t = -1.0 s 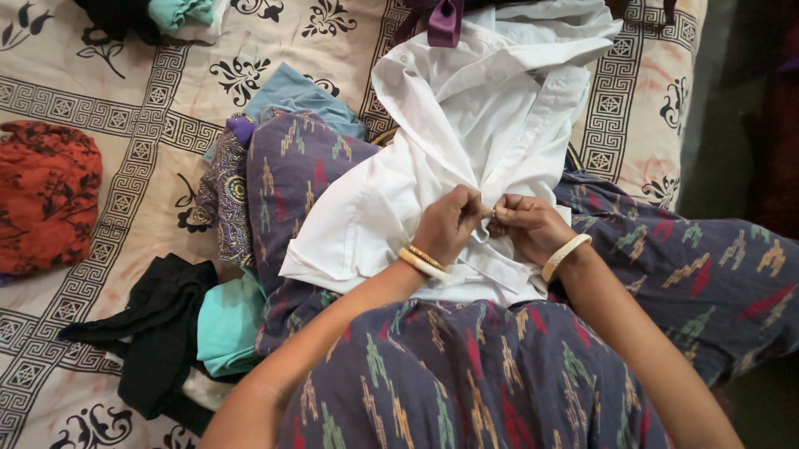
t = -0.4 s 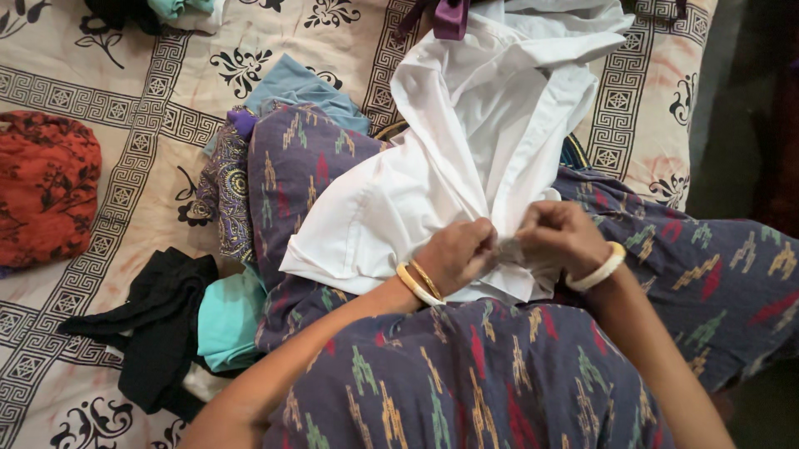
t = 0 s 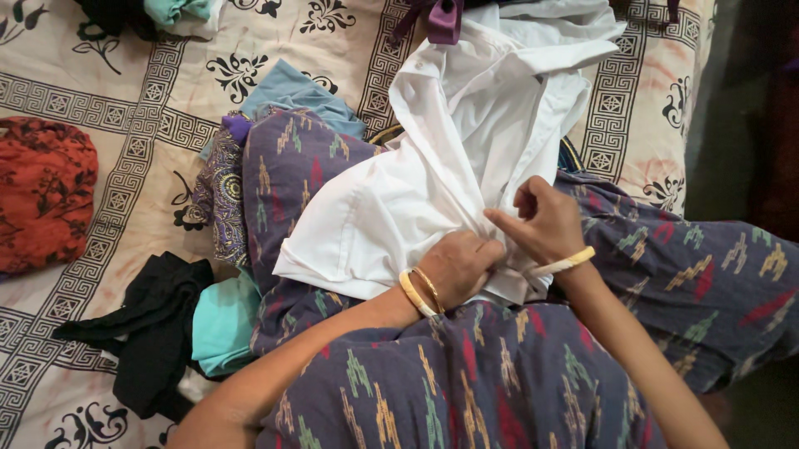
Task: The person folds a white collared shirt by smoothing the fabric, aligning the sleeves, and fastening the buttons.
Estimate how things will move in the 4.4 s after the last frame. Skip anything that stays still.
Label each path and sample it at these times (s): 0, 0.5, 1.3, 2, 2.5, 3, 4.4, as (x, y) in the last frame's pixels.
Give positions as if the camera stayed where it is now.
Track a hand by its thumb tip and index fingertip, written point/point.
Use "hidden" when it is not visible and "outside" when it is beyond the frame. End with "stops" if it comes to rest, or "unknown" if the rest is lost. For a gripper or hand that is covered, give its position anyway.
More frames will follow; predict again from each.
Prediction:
left hand: (489, 268)/(491, 259) (488, 246)/(479, 237) (471, 193)/(470, 189) (485, 190)/(480, 192) (499, 185)/(489, 189) (496, 184)/(490, 191) (487, 184)/(479, 190)
right hand: (491, 212)/(523, 210) (497, 217)/(515, 200) (498, 224)/(510, 205) (501, 224)/(511, 196) (502, 215)/(515, 194) (503, 219)/(506, 187) (518, 195)/(519, 188)

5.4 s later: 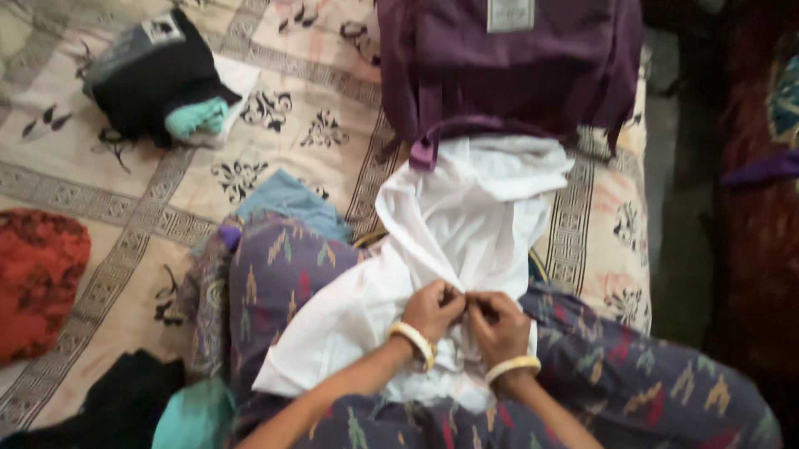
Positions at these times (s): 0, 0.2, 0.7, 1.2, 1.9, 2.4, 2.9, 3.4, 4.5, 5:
white collared shirt: (439, 268) (442, 269) (461, 248) (467, 251) (456, 252) (456, 250) (456, 250) (458, 250) (464, 248) (465, 251)
left hand: (462, 299)/(458, 303) (463, 297)/(459, 300) (462, 294)/(461, 295) (467, 287)/(465, 293) (469, 289)/(469, 289) (469, 289)/(469, 289) (471, 289)/(470, 290) (470, 288)/(470, 290) (465, 260)/(467, 262) (469, 264)/(471, 268)
right hand: (470, 302)/(473, 293) (472, 300)/(472, 291) (483, 287)/(483, 279) (490, 284)/(486, 273) (483, 285)/(481, 274) (482, 285)/(480, 275) (483, 286)/(482, 277) (483, 287)/(482, 278) (489, 262)/(491, 251) (493, 259)/(504, 246)

